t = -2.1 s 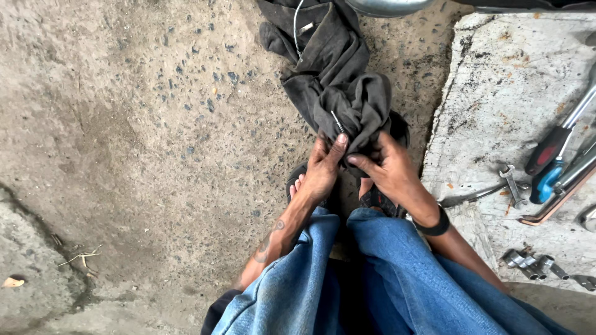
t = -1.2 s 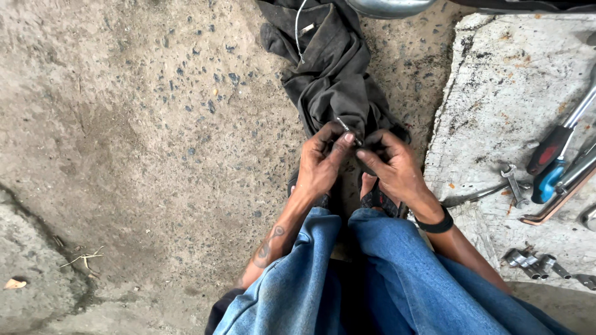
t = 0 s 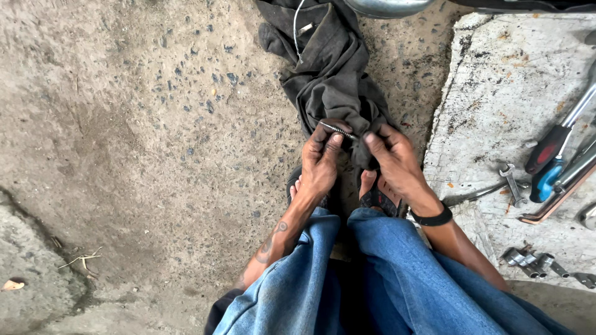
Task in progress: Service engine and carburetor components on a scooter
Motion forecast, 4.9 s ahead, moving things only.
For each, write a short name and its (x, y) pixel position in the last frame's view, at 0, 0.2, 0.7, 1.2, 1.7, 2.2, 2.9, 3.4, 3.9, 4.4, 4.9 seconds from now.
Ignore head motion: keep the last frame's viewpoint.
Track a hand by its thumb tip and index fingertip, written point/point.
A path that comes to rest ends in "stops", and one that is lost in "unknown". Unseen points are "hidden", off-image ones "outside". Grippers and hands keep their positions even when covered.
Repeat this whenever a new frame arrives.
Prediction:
thin metal screw with spring: (338, 130) (340, 133) (337, 134) (337, 134) (333, 130) (327, 131) (368, 133) (355, 133) (363, 134) (358, 145) (360, 136)
left hand: (338, 132)/(350, 131) (345, 137)/(354, 133) (346, 136)/(354, 131) (345, 136)/(354, 132) (334, 131)/(343, 128) (341, 132)/(350, 127) (349, 139)/(350, 127) (343, 136)/(345, 125) (358, 144)/(363, 151) (352, 148)/(355, 156) (351, 148)/(351, 151)
right hand: (372, 131)/(366, 140) (362, 141)/(368, 138) (363, 141)/(367, 137) (365, 136)/(366, 135) (378, 126)/(370, 129) (388, 121)/(379, 126) (360, 135)/(359, 135) (381, 122)/(375, 128) (371, 127)/(374, 131) (373, 118)/(370, 122) (363, 130)/(360, 129)

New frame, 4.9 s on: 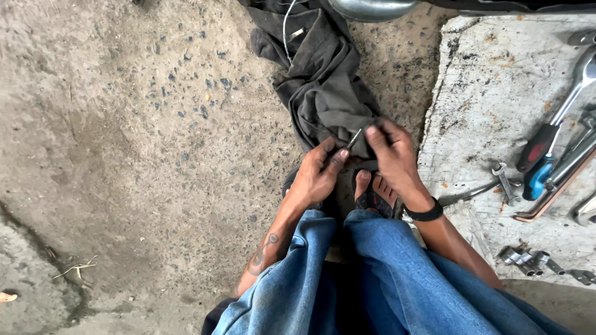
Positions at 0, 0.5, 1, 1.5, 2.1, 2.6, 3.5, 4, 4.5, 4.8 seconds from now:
dark gray rag: (324, 79) (322, 76) (320, 72) (321, 71) (360, 307) stops
thin metal screw with spring: (353, 140) (353, 143) (353, 128) (327, 135) (434, 161) hidden hidden hidden hidden hidden
left hand: (345, 151)/(344, 155) (338, 140)/(338, 135) (343, 139)/(341, 132) (322, 127)/(332, 127) (364, 145)/(387, 128) unknown
right hand: (356, 133)/(353, 132) (343, 145)/(349, 131) (348, 136)/(354, 138) (349, 134)/(354, 126) (409, 147)/(393, 115) unknown

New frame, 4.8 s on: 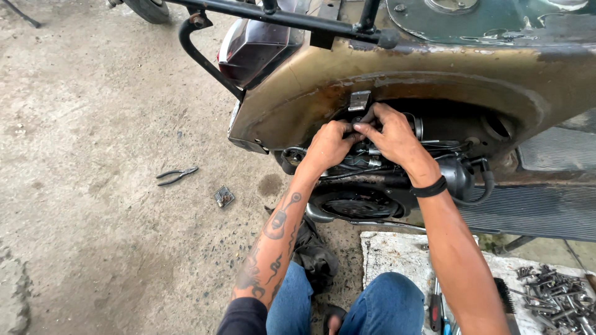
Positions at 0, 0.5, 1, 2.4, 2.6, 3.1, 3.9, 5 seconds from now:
left hand: (362, 136)/(361, 138) (357, 126)/(355, 133) (353, 136)/(351, 144) (358, 140)/(357, 140) stops
right hand: (357, 124)/(363, 121) (361, 122)/(361, 112) (356, 122)/(354, 119) (354, 128)/(358, 126) (350, 129)/(357, 126) stops

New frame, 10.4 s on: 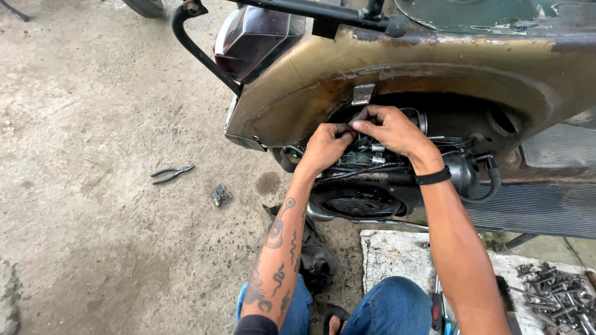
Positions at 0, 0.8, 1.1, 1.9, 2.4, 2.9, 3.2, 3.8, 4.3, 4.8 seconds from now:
left hand: (351, 135)/(355, 131) (325, 118)/(338, 107) (336, 126)/(348, 118) (355, 139)/(356, 134) (355, 138)/(356, 135) (358, 136)/(359, 132) (358, 137)/(358, 132) (356, 137)/(356, 132) stops

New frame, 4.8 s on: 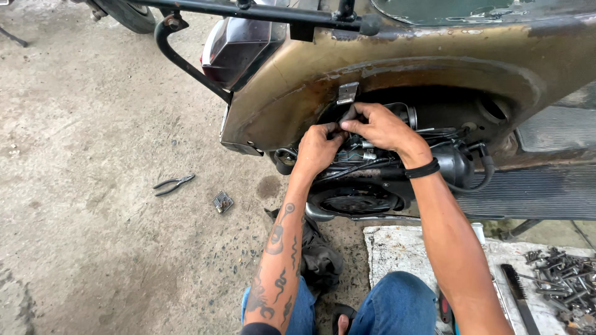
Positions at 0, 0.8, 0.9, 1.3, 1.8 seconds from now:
dark gray rag: (320, 258) (320, 258) (320, 258) (307, 262) (327, 261)
left hand: (343, 137)/(345, 133) (280, 223)/(284, 224) (295, 242)/(302, 240) (310, 271)/(309, 260) (326, 273)/(317, 261)
right hand: (339, 124)/(344, 124) (356, 252)/(356, 248) (345, 256)/(343, 261) (330, 275)/(330, 271) (334, 272)/(342, 252)

